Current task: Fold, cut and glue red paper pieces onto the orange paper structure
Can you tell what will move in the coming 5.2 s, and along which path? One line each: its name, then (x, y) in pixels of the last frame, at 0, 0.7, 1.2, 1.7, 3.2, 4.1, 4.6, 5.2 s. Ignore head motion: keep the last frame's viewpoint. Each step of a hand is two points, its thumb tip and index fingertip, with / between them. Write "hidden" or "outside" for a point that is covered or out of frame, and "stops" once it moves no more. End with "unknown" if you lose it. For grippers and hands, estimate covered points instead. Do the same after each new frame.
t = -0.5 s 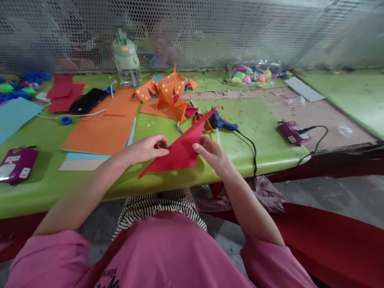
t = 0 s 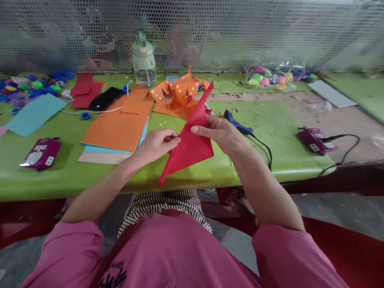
folded red paper triangle: (191, 146) (178, 143) (174, 123) (174, 118) (177, 120) (183, 134) (180, 138) (180, 139)
left hand: (182, 140)/(178, 145) (172, 123)/(176, 127) (164, 113)/(168, 117) (161, 109)/(163, 112) (171, 123)/(169, 125) (173, 140)/(171, 140) (172, 143)/(169, 144) (173, 143)/(170, 145)
right hand: (189, 129)/(189, 126) (180, 134)/(169, 134) (185, 137)/(179, 129) (165, 147)/(170, 152) (177, 137)/(177, 138) (212, 113)/(209, 114) (210, 121)/(208, 120) (210, 122)/(203, 117)

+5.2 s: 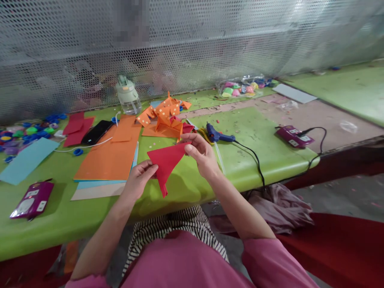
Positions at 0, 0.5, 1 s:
right hand: (186, 143)/(182, 138) (183, 143)/(184, 145) (185, 141)/(185, 145)

